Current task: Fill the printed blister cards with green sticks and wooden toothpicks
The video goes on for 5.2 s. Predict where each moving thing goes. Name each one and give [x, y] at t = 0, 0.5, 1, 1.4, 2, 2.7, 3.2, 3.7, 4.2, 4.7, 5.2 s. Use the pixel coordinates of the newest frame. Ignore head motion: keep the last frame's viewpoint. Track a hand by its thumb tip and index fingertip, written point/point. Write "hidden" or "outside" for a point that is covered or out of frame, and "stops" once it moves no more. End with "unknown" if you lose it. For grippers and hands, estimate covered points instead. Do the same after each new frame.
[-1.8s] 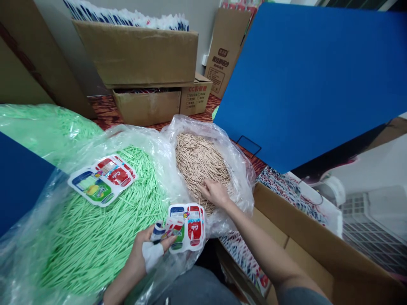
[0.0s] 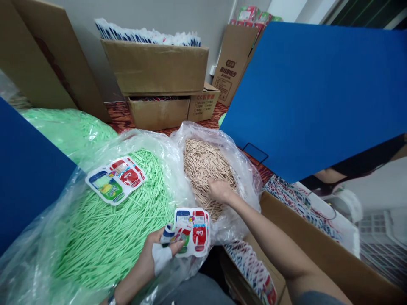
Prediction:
printed cola candy pouch: [176, 232] [174, 217] [170, 219] [173, 223] [179, 219] [177, 217] [178, 220] [175, 216] [164, 217] [160, 224] [152, 223]
bunch of tan sticks: hidden [214, 193] [210, 185] [212, 199] [212, 185] [195, 195] [198, 194] [190, 202] hidden hidden hidden
left hand: [183, 241]/[183, 237] [186, 223]/[185, 217] [180, 224]/[178, 218] [181, 229]/[179, 225] [183, 225]/[181, 222] [177, 221]/[173, 228] [177, 223]/[176, 227] [177, 220]/[175, 222] [169, 221]/[165, 224] [168, 226]/[165, 226] [154, 222]/[152, 218]
right hand: [210, 188]/[209, 186] [210, 184]/[206, 189] [208, 185]/[207, 188] [216, 199]/[212, 200] [209, 182]/[204, 183] [195, 192]/[186, 194] [197, 192]/[190, 192] [192, 198]/[184, 183] [179, 202]/[169, 188] [171, 206]/[162, 191] [158, 208]/[149, 203]

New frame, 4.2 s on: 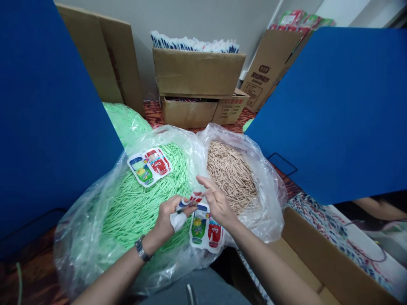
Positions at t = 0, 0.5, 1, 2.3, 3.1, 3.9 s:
printed cola candy pouch: [189, 203] [187, 208] [180, 205] [143, 185] [135, 175] [144, 177]
left hand: [194, 208]/[189, 210] [192, 212]/[189, 211] [181, 206]/[178, 202] [146, 197]/[134, 204] [140, 186]/[130, 196] [147, 188]/[138, 197]
right hand: [206, 192]/[198, 178] [199, 194]/[191, 180] [188, 193]/[180, 187] [144, 236]/[147, 236] [156, 213]/[158, 213] unknown

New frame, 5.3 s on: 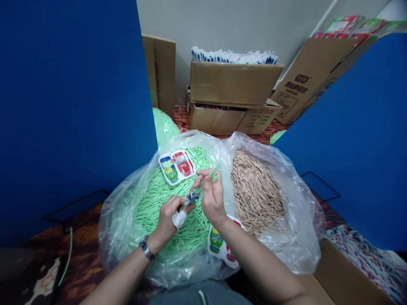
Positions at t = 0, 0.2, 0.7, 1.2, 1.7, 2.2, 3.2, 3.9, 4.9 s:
printed cola candy pouch: [191, 198] [190, 193] [191, 200] [189, 196] [182, 169] stops
printed cola candy pouch: [223, 242] [223, 242] [223, 242] [223, 242] [223, 242] [229, 236] [236, 240] [231, 225] [227, 223]
left hand: [191, 207]/[185, 211] [190, 205]/[185, 210] [190, 207]/[188, 207] [188, 199]/[185, 193] [179, 166]/[175, 168] [171, 164]/[166, 164] [223, 243]/[218, 211] [227, 239]/[220, 234] [224, 239]/[219, 237]
right hand: [208, 176]/[202, 179] [202, 184]/[194, 183] [199, 197]/[194, 178] [199, 186]/[202, 185] [219, 199]/[216, 191] [233, 223]/[239, 222] [231, 223]/[229, 228] [251, 207]/[245, 200] [242, 205]/[244, 201]

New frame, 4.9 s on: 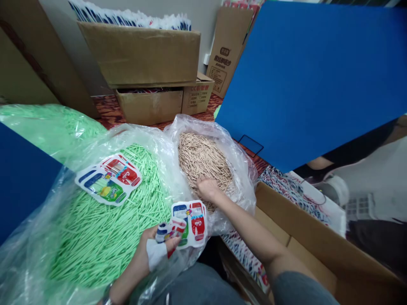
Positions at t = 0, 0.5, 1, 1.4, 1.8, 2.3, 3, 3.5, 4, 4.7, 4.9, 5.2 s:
printed cola candy pouch: [170, 230] [170, 232] [169, 224] [188, 193] [207, 185] [181, 200] [183, 204] [181, 203] [174, 207] [164, 240] [165, 242] [168, 249]
bunch of tan sticks: hidden hidden hidden [214, 193] [220, 207] [210, 181] [203, 171] [190, 190] hidden hidden hidden hidden
left hand: [178, 239]/[176, 238] [179, 242]/[176, 240] [180, 226]/[179, 219] [194, 190]/[193, 181] [213, 182]/[213, 177] [189, 200]/[186, 200] [186, 206]/[178, 216] [184, 205]/[179, 214] [178, 209]/[171, 214] [171, 236]/[172, 230] [172, 238]/[171, 231] [168, 245]/[172, 237]
right hand: [198, 189]/[200, 184] [201, 184]/[199, 185] [210, 187]/[211, 190] [209, 188]/[209, 193] [206, 194]/[204, 194] [205, 168]/[204, 172] [200, 171]/[194, 172] [194, 187]/[188, 182] [207, 192]/[205, 193] [207, 195]/[201, 188] [205, 194]/[199, 181] [203, 202]/[200, 191]

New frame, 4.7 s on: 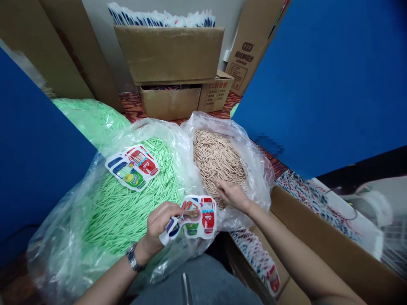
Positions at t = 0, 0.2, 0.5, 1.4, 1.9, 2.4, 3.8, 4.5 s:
printed cola candy pouch: [180, 220] [181, 222] [184, 228] [175, 222] [171, 203] [142, 191] [139, 182] [151, 186]
left hand: [184, 220]/[186, 214] [185, 222]/[185, 216] [182, 226]/[187, 220] [183, 221]/[180, 219] [172, 209]/[170, 213] [145, 202]/[135, 210] [143, 196]/[135, 204] [151, 194]/[144, 203]
right hand: [219, 190]/[213, 183] [218, 188]/[213, 175] [217, 193]/[215, 181] [194, 224]/[186, 214] [173, 208]/[178, 196] [166, 208]/[161, 201] [170, 213]/[169, 213] [158, 213]/[163, 216]

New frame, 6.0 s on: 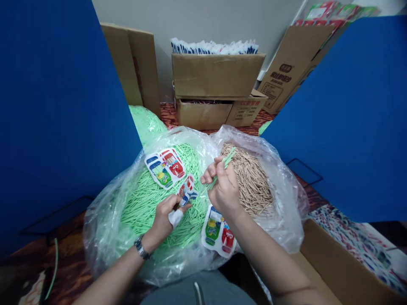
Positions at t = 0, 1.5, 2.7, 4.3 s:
printed cola candy pouch: [188, 191] [191, 201] [192, 203] [190, 197]
bunch of green sticks: [221, 167] [207, 183] [207, 190] hidden
left hand: [188, 206]/[181, 210] [192, 209]/[187, 214] [194, 211]/[190, 216] [189, 212]/[187, 212]
right hand: [220, 161]/[217, 163] [205, 181]/[201, 181] [203, 189]/[196, 191] [205, 199]/[205, 190]

